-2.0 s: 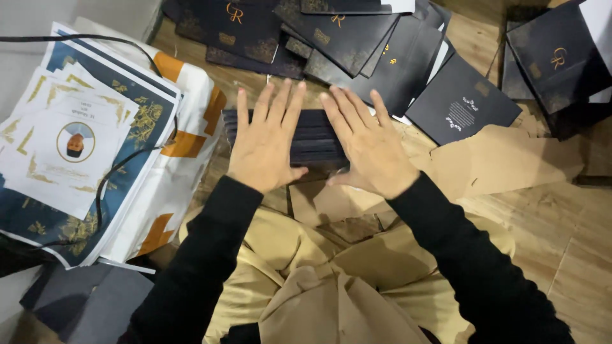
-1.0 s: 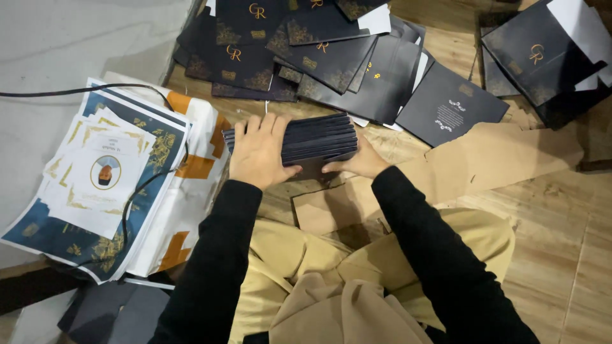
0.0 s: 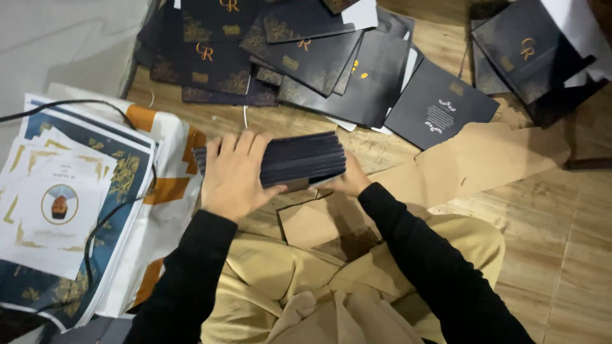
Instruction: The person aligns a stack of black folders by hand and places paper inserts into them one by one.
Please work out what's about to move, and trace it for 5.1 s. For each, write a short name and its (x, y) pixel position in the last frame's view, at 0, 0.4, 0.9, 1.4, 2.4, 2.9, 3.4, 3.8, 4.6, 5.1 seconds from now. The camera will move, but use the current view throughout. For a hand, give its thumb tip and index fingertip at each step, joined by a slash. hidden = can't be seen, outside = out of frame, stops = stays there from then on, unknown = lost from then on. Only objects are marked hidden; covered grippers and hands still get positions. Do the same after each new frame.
stack of black folders: (272, 162) (265, 190) (209, 189) (174, 185) (191, 186) (194, 185) (192, 181) (185, 179) (191, 169) (191, 169)
black monogrammed envelope with white flap: (356, 81) (356, 81) (356, 81) (356, 81) (356, 81) (368, 75) (406, 57) (353, 143) (340, 153) (349, 145)
black monogrammed envelope with white flap: hidden hidden hidden hidden hidden hidden hidden (347, 139) (322, 145) (322, 145)
left hand: (280, 194)/(268, 141) (226, 234)/(193, 195) (212, 236)/(173, 216) (200, 275)/(122, 282) (219, 183)/(229, 144) (218, 169)/(225, 141) (222, 172)/(224, 145) (222, 177)/(214, 139) (221, 175)/(191, 134) (222, 177)/(190, 136)
right hand: (311, 185)/(317, 149) (279, 215)/(263, 157) (230, 217)/(178, 177) (151, 175)/(122, 179) (374, 147)/(392, 117) (372, 115)/(374, 95) (445, 31)/(430, 34) (419, 80)/(396, 71) (391, 159)/(400, 160) (407, 159)/(411, 147)

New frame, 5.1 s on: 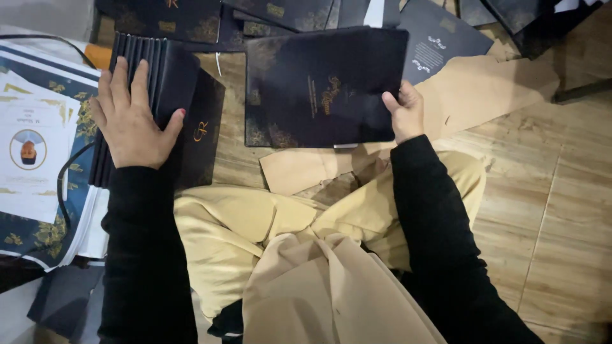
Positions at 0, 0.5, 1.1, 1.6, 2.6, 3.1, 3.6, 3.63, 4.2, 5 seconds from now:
black monogrammed envelope with white flap: (325, 88) (325, 119) (326, 121) (320, 119) (284, 106) (283, 104) (280, 102) (281, 100) (274, 104) (278, 95)
black invitation card with white label: (435, 46) (435, 46) (435, 46) (435, 46) (435, 46) (420, 47) outside outside (358, 53) outside
left hand: (183, 111)/(142, 64) (184, 116)/(145, 70) (200, 116)/(146, 69) (210, 106)/(218, 82) (255, 131)/(279, 98) (277, 122)/(311, 116) (298, 118)/(305, 116) (298, 119)/(305, 115) (291, 126)/(300, 118) (299, 114)/(304, 111)
right hand: (383, 96)/(386, 82) (402, 105)/(399, 98) (401, 115)/(401, 116) (380, 120)/(387, 118) (372, 74)/(382, 53) (431, 59)/(456, 16) outside outside (376, 74)/(384, 55) outside

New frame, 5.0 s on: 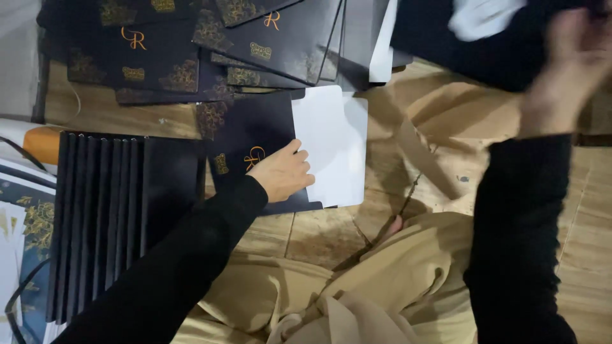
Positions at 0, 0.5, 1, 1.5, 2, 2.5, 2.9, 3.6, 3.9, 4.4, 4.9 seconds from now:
black monogrammed envelope with white flap: (268, 153) (260, 118) (257, 132) (261, 156) (261, 155) (259, 155) (261, 158) (262, 161) (261, 165) (259, 163) (258, 143)
black invitation card with white label: (478, 29) (406, 82) (374, 109) (364, 126) (368, 123) (366, 125) (363, 124) (365, 124) (357, 128) (356, 131) (356, 110)
left hand: (294, 185)/(300, 181) (301, 153)/(304, 152) (302, 160)/(300, 157) (292, 166)/(307, 155) (294, 154)/(305, 148) (300, 150)/(304, 147) (297, 147)/(299, 127) (292, 135)/(288, 110) (290, 134)/(288, 108) (290, 123)/(287, 121) (288, 110)/(285, 82)
right hand: (553, 23)/(586, 4) (457, 82)/(462, 71) (415, 99)/(424, 76) (404, 113)/(408, 92) (408, 113)/(410, 91) (407, 115)/(405, 92) (406, 112)/(403, 90) (408, 113)/(403, 91) (399, 113)/(397, 97) (396, 117)/(394, 104) (402, 96)/(402, 92)

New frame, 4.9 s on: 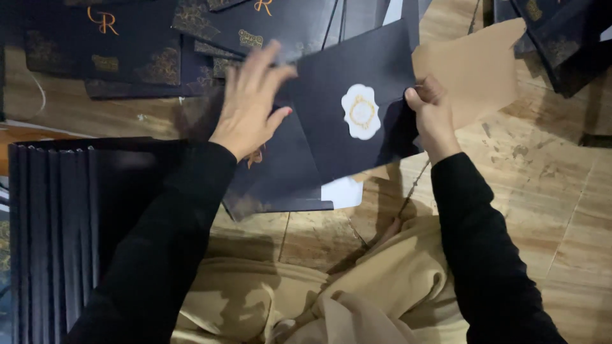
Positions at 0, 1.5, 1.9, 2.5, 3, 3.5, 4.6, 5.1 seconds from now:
black monogrammed envelope with white flap: (251, 148) (321, 92) (333, 96) (352, 89) (356, 75) (325, 69) (313, 133) (293, 191)
left hand: (284, 110)/(281, 80) (243, 69)/(239, 75) (266, 89)/(274, 73) (285, 75)/(300, 79) (319, 69)/(346, 41) (236, 42)/(238, 28) (291, 95)/(286, 79) (161, 99)/(185, 33)
right hand: (408, 94)/(408, 90) (377, 88)/(375, 75) (396, 93)/(395, 86) (425, 97)/(470, 84) (375, 85)/(385, 41) (417, 79)/(496, 53) (342, 144)/(356, 121) (317, 207)/(313, 176)

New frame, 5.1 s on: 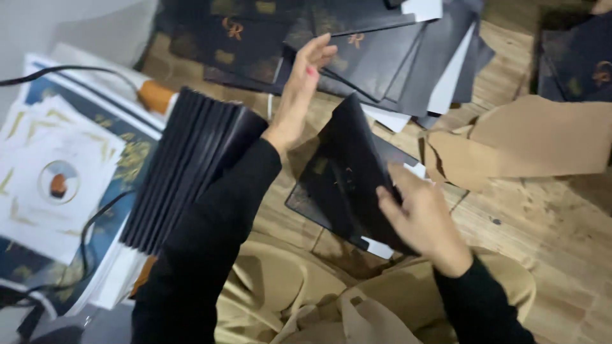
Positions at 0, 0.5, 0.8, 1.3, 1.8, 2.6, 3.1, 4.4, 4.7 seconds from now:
stack of black folders: (189, 170) (192, 172) (205, 170) (201, 171) (206, 166) (223, 166) (237, 195) (261, 241) (278, 219)
black monogrammed envelope with white flap: (361, 174) (287, 194) (301, 227) (213, 196) (233, 196) hidden hidden hidden hidden
black monogrammed envelope with white flap: (344, 191) (344, 191) (344, 191) (344, 191) (352, 189) (377, 24) stops
left hand: (312, 73)/(328, 40) (234, 169)/(200, 112) (202, 223)/(131, 170) (204, 227)/(135, 170) (207, 222)/(129, 172) (233, 230)/(160, 187) (242, 277)/(172, 224) (245, 291)/(209, 254) (243, 250)/(238, 197)
right hand: (379, 189)/(380, 166) (301, 220)/(306, 182) (342, 231)/(332, 207) (202, 199)/(200, 194) (345, 185)/(378, 141) (253, 198)/(262, 182) (174, 227)/(274, 180) (266, 260)/(245, 201) (301, 272)/(303, 216)

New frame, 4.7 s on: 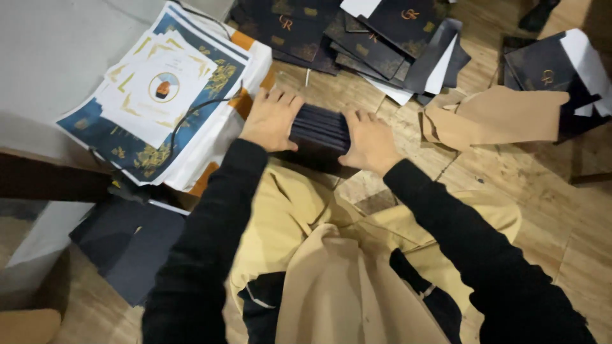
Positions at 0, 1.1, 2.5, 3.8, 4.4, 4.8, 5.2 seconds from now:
stack of black folders: (320, 134) (328, 111) (327, 117) (330, 115) stops
left hand: (293, 152)/(300, 101) (332, 145)/(336, 80) (343, 124)/(341, 86) (299, 130)/(314, 85) (312, 122)/(313, 81) (315, 108)/(314, 77) (315, 106)/(313, 77)
right hand: (339, 163)/(345, 117) (371, 152)/(375, 131) (361, 144)/(352, 129) (371, 141)/(366, 120) (358, 140)/(366, 124) (355, 149)/(360, 118) (358, 152)/(358, 128)

